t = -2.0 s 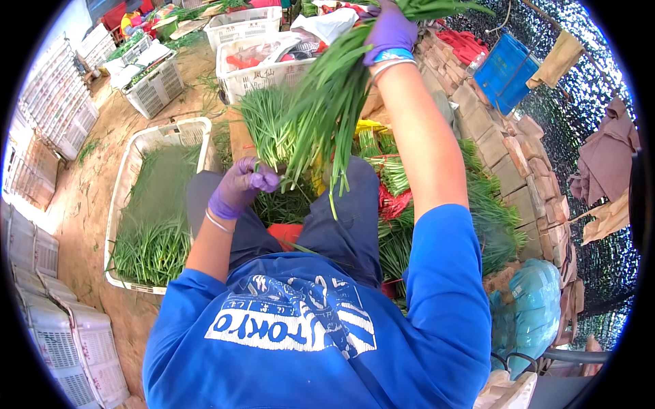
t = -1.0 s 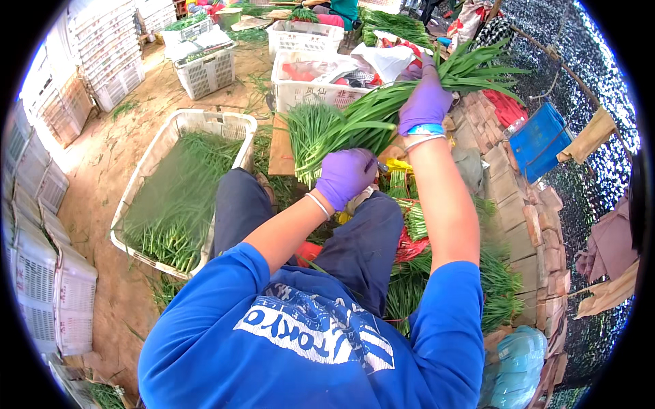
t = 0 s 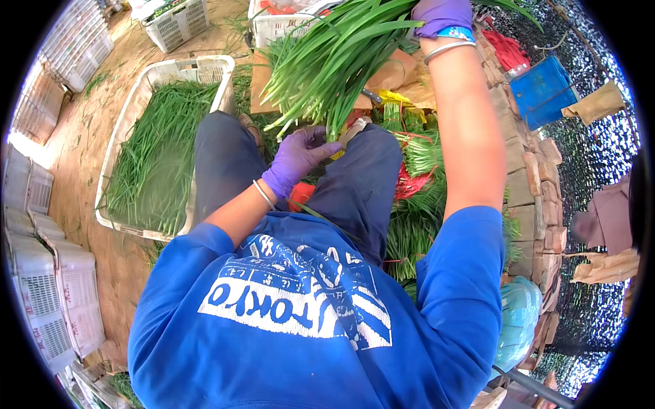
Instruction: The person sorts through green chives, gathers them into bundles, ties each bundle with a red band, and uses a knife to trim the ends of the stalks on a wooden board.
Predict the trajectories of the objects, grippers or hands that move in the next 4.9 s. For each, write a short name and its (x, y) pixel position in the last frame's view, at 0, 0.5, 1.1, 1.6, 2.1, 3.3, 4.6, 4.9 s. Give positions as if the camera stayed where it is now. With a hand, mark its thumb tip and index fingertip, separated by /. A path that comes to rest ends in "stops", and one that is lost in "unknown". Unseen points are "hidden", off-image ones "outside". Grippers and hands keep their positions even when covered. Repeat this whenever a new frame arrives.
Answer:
bunch of green chives: (358, 39) (356, 45) (398, 172) (399, 194) (395, 191) (382, 191) stops
left hand: (336, 149)/(330, 135) (338, 150)/(347, 141) (327, 176)/(330, 179) (343, 189)/(354, 166) (345, 196)/(358, 189) (299, 175)/(299, 178) (317, 150)/(312, 149) (347, 155)/(345, 148)
right hand: outside outside (463, 174)/(459, 163) (442, 218)/(446, 208) (440, 213)/(434, 203) (429, 210)/(424, 198) (424, 201)/(419, 193) (429, 202)/(420, 193)

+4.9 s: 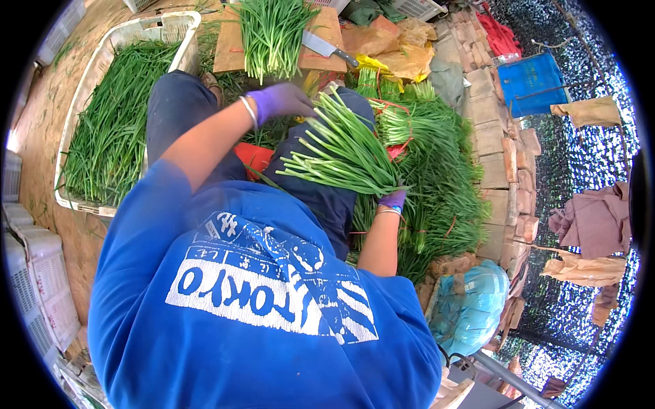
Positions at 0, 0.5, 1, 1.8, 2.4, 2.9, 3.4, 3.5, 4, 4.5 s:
bunch of green chives: (353, 155) (360, 158) (348, 158) (349, 162) (349, 165) (347, 162) (343, 159) (345, 161) (341, 160) (338, 157)
left hand: (314, 118)/(313, 111) (340, 131)/(349, 118) (295, 125)/(307, 123) (302, 136)/(293, 133) (314, 136)/(305, 132) (307, 139)/(309, 134) (302, 116)/(305, 98) (312, 126)/(317, 109) (312, 121)/(327, 113) (283, 102)/(287, 99)
right hand: (399, 173)/(390, 163) (412, 170)/(406, 160) (401, 169)/(395, 158) (415, 167)/(410, 159) (410, 170)/(405, 161) (405, 169)/(399, 159) (405, 172)/(400, 163) (405, 168)/(400, 160) (402, 168)/(395, 160) (399, 164)/(392, 157)

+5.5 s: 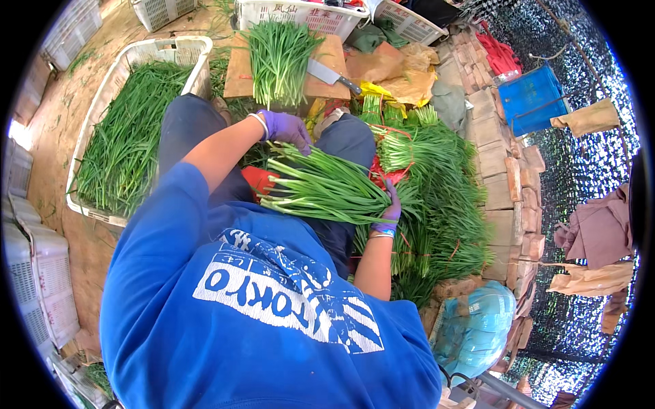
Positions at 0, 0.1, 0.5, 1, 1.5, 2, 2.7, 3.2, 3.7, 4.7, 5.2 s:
left hand: (309, 155)/(310, 152) (299, 152)/(300, 150) (237, 129)/(242, 114) (291, 139)/(293, 132) (318, 155)/(307, 150) (319, 163)/(311, 162) (267, 130)/(272, 138) (321, 173)/(326, 163) (322, 164)/(322, 158) (188, 115)/(191, 123) (97, 150)/(99, 155)
right hand: (394, 185)/(388, 179) (391, 181)/(384, 176) (394, 189)/(386, 179) (393, 187)/(386, 177) (393, 187)/(386, 179) (391, 187)/(384, 178) (388, 188)/(381, 179) (392, 190)/(385, 180) (392, 187)/(383, 177) (412, 191)/(407, 182) (410, 190)/(407, 180)

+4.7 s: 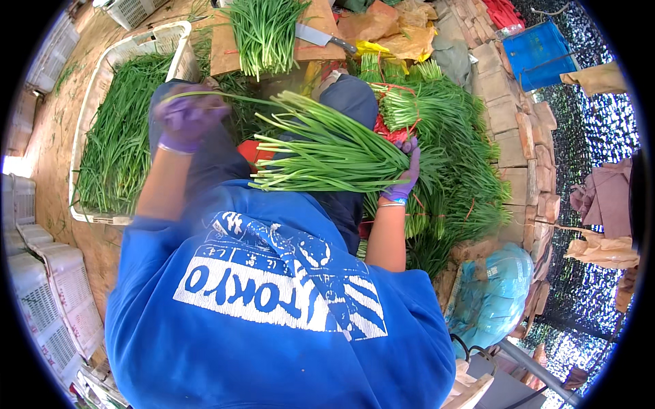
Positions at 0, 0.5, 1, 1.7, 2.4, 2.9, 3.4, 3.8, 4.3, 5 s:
bunch of green chives: (346, 151) (344, 150) (344, 155) (298, 18) (210, 51) (192, 60) (182, 73) (216, 61) (243, 64) (264, 73)
left hand: (172, 102)/(175, 110) (84, 160)/(87, 163) (304, 110)/(311, 107) (340, 73)/(318, 17) (212, 33)/(208, 6) (185, 46)/(178, 24) (176, 56)/(170, 30) (224, 50)/(228, 30) (246, 46)/(253, 39) (208, 49)/(211, 28)
right hand: (421, 151)/(415, 141) (419, 151)/(415, 140) (418, 148)/(414, 138) outside (281, 98)/(276, 75) (275, 74)/(281, 51) (311, 102)/(339, 52) (258, 133)/(221, 136) (250, 166)/(237, 164) (311, 175)/(294, 173)

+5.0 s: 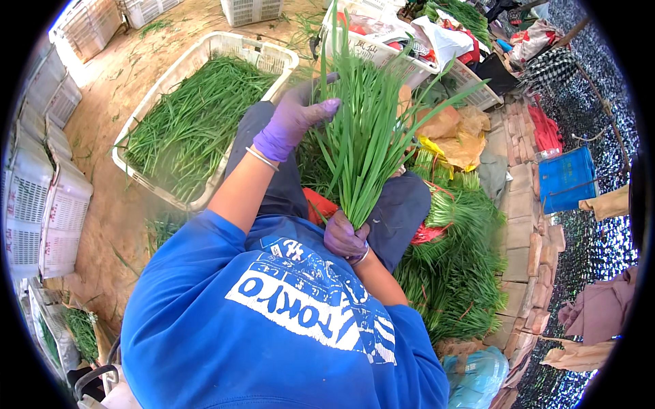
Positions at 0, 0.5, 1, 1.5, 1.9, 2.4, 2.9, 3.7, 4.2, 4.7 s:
bunch of green chives: (363, 143) (368, 146) (375, 152) (369, 146) (370, 142) (359, 129) (353, 127) (346, 136) (334, 135) (382, 123)
left hand: (338, 103)/(342, 83) (334, 126)/(344, 96) (320, 120)/(333, 113) (243, 71)/(246, 55) (330, 111)/(353, 96) (359, 143)/(347, 106) (316, 76)/(294, 50) (336, 102)/(343, 98) (315, 86)/(323, 91) (277, 100)/(249, 102)
right hand: (366, 240)/(354, 233) (368, 243)/(358, 232) (371, 242)/(362, 234) (346, 229)/(332, 221) (332, 220)/(323, 208) (320, 224)/(314, 212) (320, 217)/(316, 203) (325, 223)/(323, 210) (329, 229)/(326, 217) (349, 194)/(354, 184)

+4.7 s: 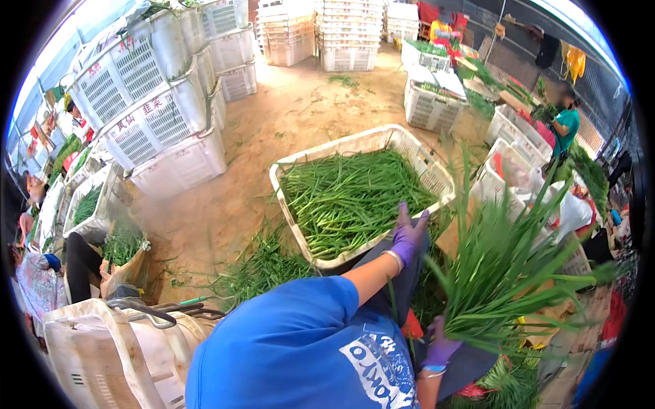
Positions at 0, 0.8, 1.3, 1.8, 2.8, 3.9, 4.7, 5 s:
bunch of green chives: (496, 271) (457, 200) (433, 188) (489, 197) (477, 208) (427, 200) (426, 207) (433, 214)
left hand: (427, 214)/(402, 203) (468, 230)/(473, 226) (443, 227)/(446, 221) (480, 228)/(488, 211) (456, 243)/(469, 218) (428, 186)/(450, 170) (427, 200)/(448, 173) (438, 215)/(459, 187)
right hand: (442, 319)/(450, 313) (459, 260)/(466, 253) (423, 266)/(446, 247) (481, 213)/(498, 200) (467, 216)/(474, 210) (462, 264)/(472, 245) (466, 302)/(478, 292) (453, 293)/(460, 274)

